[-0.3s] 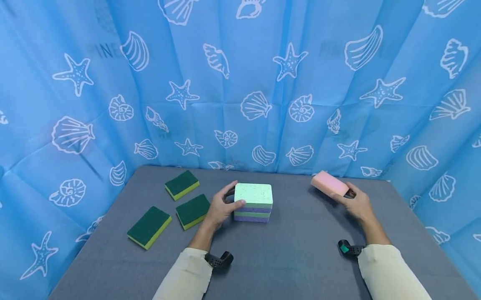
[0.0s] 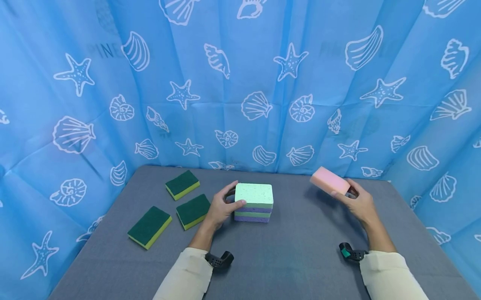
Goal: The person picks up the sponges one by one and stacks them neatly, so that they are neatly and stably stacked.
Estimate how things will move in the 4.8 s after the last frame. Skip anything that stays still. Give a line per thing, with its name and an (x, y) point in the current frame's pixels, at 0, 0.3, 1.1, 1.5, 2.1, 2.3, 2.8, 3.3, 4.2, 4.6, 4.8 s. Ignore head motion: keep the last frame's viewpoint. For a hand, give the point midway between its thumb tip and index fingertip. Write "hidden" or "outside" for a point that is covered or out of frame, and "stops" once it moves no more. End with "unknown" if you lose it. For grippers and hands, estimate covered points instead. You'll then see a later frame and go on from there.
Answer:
pink and orange sponge: (329, 182) (328, 179) (310, 177) (297, 176) (276, 176) (272, 177) (264, 180) (260, 184) (256, 188) stops
right hand: (345, 184) (346, 181) (327, 181) (314, 179) (293, 179) (289, 179) (281, 180) (275, 183) stops

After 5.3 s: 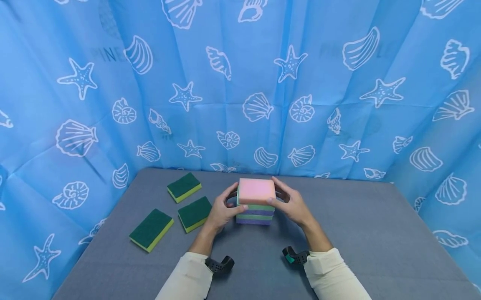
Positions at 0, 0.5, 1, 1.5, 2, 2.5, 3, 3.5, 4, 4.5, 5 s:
green and yellow sponge: (152, 230) (152, 230) (152, 230) (152, 230) (152, 230) (154, 229) (154, 229) (154, 222) (162, 209) (182, 197) (211, 183)
left hand: (246, 195) (223, 191) (178, 196) (155, 210) (147, 224) (148, 233) (148, 236) (144, 228) (151, 214) (170, 200) (200, 183)

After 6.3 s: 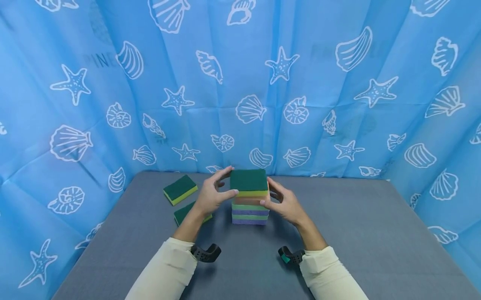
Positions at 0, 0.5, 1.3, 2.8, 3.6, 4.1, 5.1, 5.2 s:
left hand: (239, 178) (243, 181) (244, 181) (229, 177) (180, 198) (181, 204) (188, 214) (189, 215)

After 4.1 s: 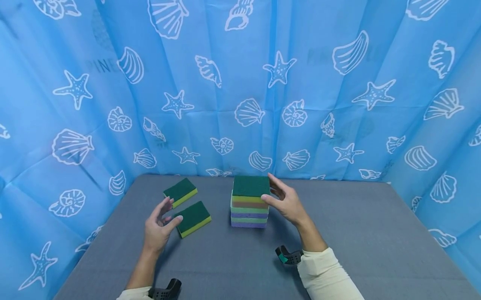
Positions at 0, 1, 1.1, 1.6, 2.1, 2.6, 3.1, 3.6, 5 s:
green and yellow sponge: (193, 219) (191, 217) (191, 217) (191, 217) (192, 217) (191, 209) (189, 206) (192, 196) (235, 179)
left hand: (180, 207) (188, 216) (188, 217) (187, 220) (186, 218) (185, 211) (183, 207) (186, 197) (224, 175)

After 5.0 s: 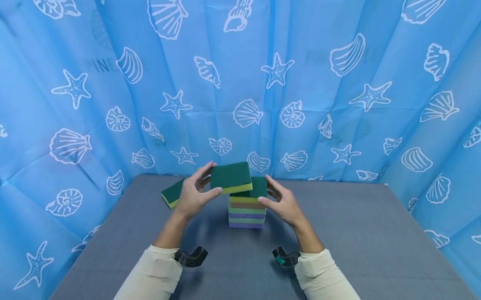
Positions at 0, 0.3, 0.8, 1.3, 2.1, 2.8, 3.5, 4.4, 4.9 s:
green and yellow sponge: (232, 178) (239, 178) (246, 180) stops
left hand: (222, 175) (229, 174) (238, 174) (240, 175) (242, 176) (242, 175) (243, 175) (189, 159) (171, 169)
right hand: (267, 186) (268, 187) (267, 186) (266, 186) (266, 186) (274, 179) (269, 175) stops

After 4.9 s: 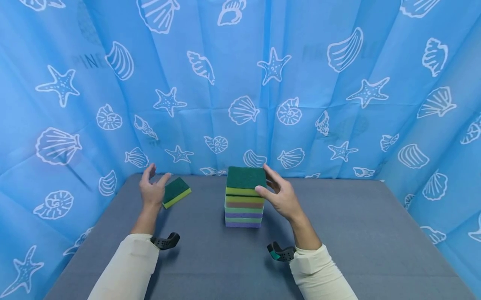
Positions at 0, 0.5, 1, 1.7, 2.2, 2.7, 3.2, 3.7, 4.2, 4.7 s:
green and yellow sponge: (175, 193) (175, 193) (174, 191) (174, 191) (173, 189) (176, 180) (190, 171) (207, 167) (225, 163) (241, 165)
left hand: (165, 168) (166, 183) (168, 191) (167, 195) (165, 192) (168, 183) (179, 173) (194, 167) (213, 162) (229, 162)

